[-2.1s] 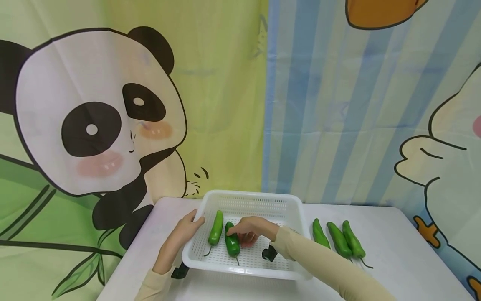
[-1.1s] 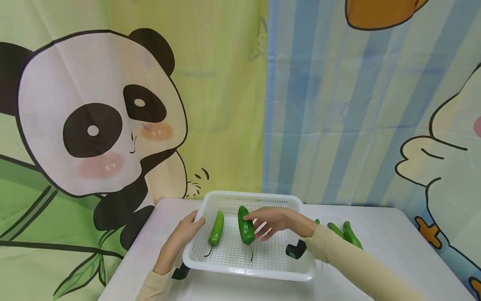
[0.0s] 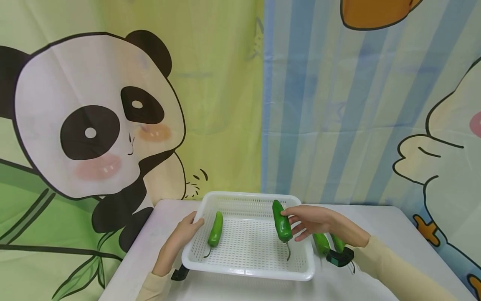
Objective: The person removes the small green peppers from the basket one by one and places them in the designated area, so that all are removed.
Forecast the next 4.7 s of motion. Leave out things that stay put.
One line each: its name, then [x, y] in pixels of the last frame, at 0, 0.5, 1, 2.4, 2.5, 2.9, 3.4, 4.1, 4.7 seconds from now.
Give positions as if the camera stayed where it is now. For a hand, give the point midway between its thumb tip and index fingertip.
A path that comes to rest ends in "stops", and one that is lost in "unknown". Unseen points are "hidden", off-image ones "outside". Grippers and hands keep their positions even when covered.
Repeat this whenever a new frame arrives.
dark green pepper: [282, 222] [295, 223] [314, 226] [370, 238] [372, 241] [368, 244] [366, 243] stops
right hand: [280, 220] [292, 220] [311, 223] [367, 235] [369, 237] [367, 239] [365, 240] [367, 239] [353, 223]

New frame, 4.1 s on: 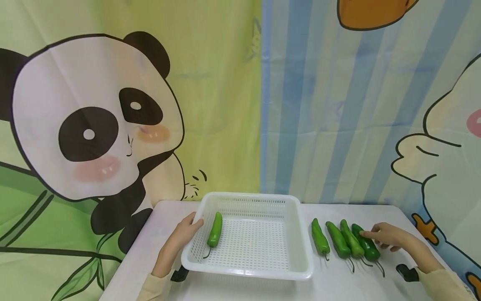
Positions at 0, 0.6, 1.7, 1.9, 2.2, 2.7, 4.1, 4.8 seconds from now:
right hand: [366, 238] [352, 222] [301, 219] [288, 220] [273, 223] [257, 226] [223, 231] [211, 234]

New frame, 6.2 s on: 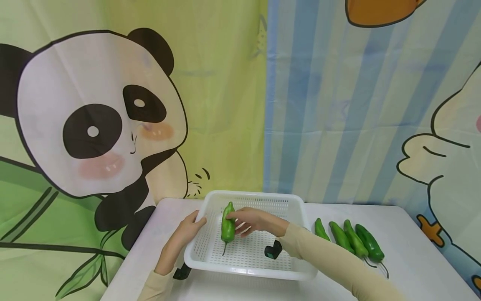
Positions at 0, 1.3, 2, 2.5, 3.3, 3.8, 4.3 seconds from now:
light green pepper: [228, 223] [267, 225] [301, 229] [327, 237] [373, 248] [398, 247] hidden
right hand: [225, 222] [263, 224] [294, 226] [321, 230] [372, 238] [393, 243] unknown

